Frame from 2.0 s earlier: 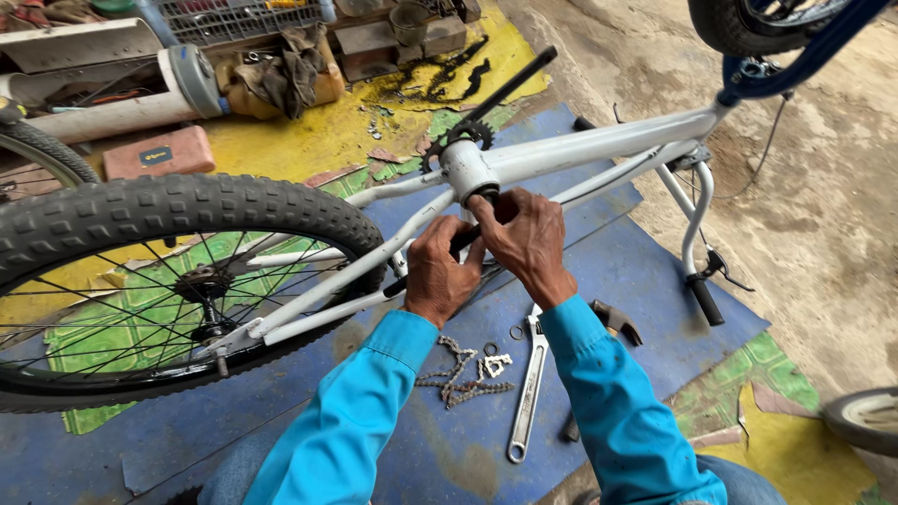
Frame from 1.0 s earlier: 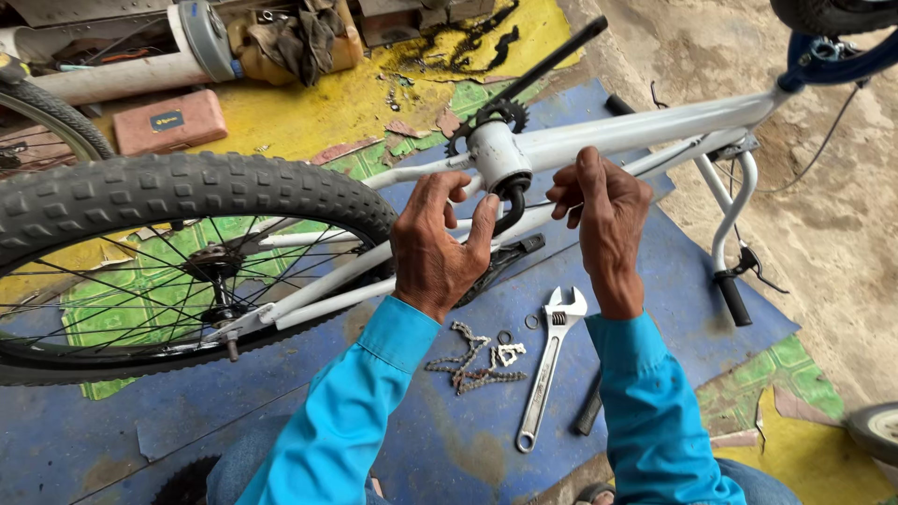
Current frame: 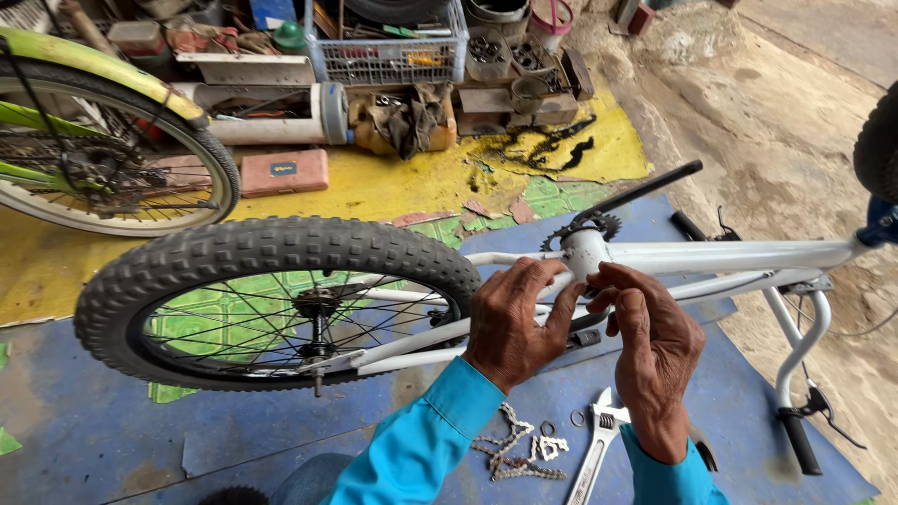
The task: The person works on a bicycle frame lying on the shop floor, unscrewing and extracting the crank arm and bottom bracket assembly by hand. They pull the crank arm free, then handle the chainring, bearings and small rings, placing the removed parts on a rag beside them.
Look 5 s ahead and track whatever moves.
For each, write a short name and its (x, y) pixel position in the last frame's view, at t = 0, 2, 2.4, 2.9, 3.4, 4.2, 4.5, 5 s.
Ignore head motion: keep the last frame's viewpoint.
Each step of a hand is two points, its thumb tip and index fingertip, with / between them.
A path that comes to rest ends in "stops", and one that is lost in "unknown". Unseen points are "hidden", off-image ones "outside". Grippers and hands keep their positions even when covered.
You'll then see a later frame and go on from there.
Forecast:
reddish-brown rag: hidden hidden outside outside outside outside (491, 486) (523, 491)
left hand: (577, 288)/(562, 272) (718, 374)/(726, 345) (746, 384)/(756, 357) (750, 397)/(757, 374) outside/(842, 442) (488, 402)/(486, 416) (480, 426)/(476, 421) (584, 342)/(566, 307)
right hand: (631, 288)/(609, 269) outside outside outside outside outside/(503, 491) (535, 478)/(528, 463) (600, 296)/(621, 292)

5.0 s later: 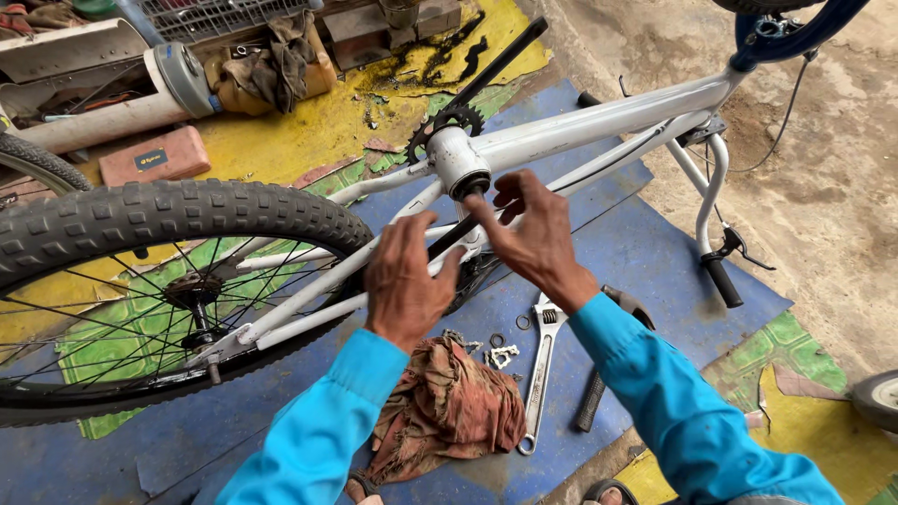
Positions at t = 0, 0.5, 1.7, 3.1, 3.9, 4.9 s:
reddish-brown rag: (449, 407) (449, 407) (449, 407) (449, 407) (407, 471) (455, 406)
short bicycle chain piece: (469, 345) (469, 345) hidden (466, 349) (506, 345) (506, 345)
left hand: (466, 248)/(438, 218) (468, 233)/(458, 232) (468, 238)/(458, 230) stops
right hand: (472, 196)/(499, 187) (456, 203)/(498, 201) (465, 352)/(468, 329) (471, 402)/(442, 381) (450, 460)/(423, 436) (452, 429)/(438, 397)

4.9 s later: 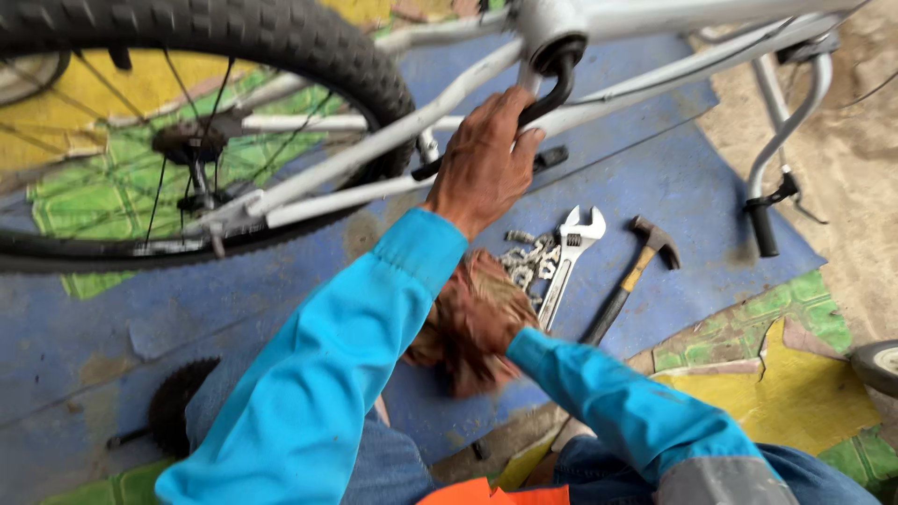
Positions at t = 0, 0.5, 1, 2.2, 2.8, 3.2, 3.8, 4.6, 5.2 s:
reddish-brown rag: (474, 316) (469, 300) (451, 336) (467, 333) stops
black one-piece crank with chainring: (542, 107) (540, 107) (539, 109) (523, 116) stops
right hand: (456, 337)/(445, 304) (446, 345)/(430, 321) (458, 327)/(443, 323) (527, 82)/(580, 74) (532, 69)/(571, 80) (564, 46)/(542, 91) (523, 78)/(572, 76) (575, 55)/(547, 94) (531, 77)/(575, 71)

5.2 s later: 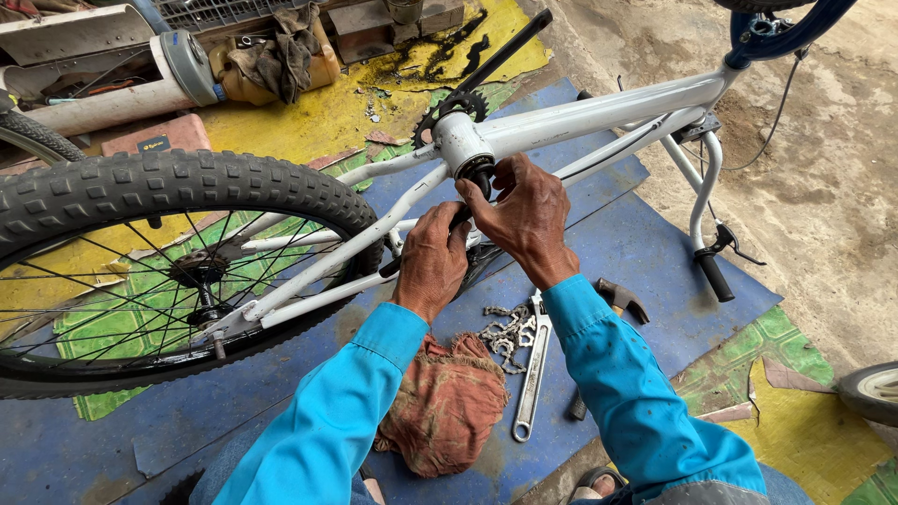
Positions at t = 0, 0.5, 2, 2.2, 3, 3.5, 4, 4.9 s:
right hand: (461, 186)/(496, 177) (485, 162)/(476, 195) (461, 187)/(498, 185) (473, 175)/(490, 193) (462, 184)/(497, 178) (487, 162)/(483, 193) (469, 177)/(493, 182) (462, 188)/(494, 181)

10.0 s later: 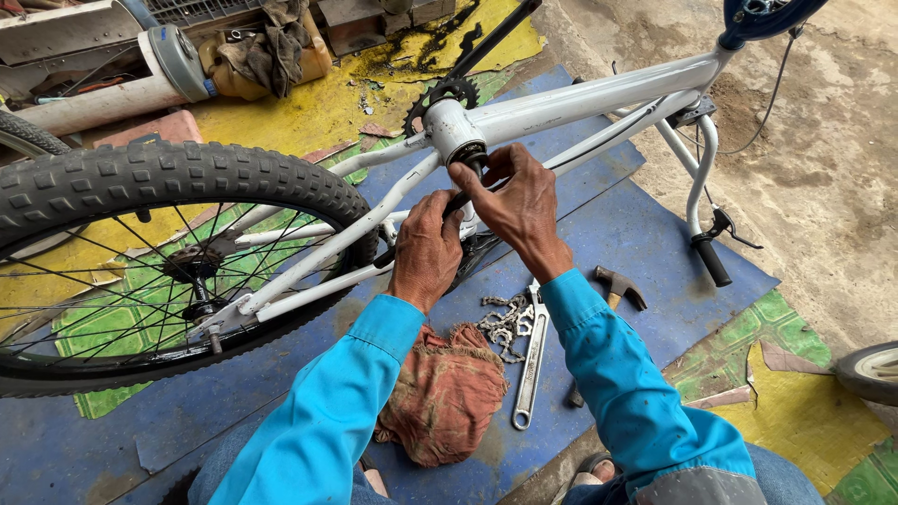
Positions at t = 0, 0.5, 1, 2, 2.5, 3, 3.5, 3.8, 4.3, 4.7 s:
right hand: (456, 171)/(490, 169) (464, 161)/(477, 178) (458, 167)/(486, 171) (474, 157)/(475, 183) (454, 169)/(491, 170) (461, 164)/(481, 181) (461, 165)/(490, 172) (455, 171)/(489, 169) (495, 149)/(476, 192) (448, 178)/(492, 169)

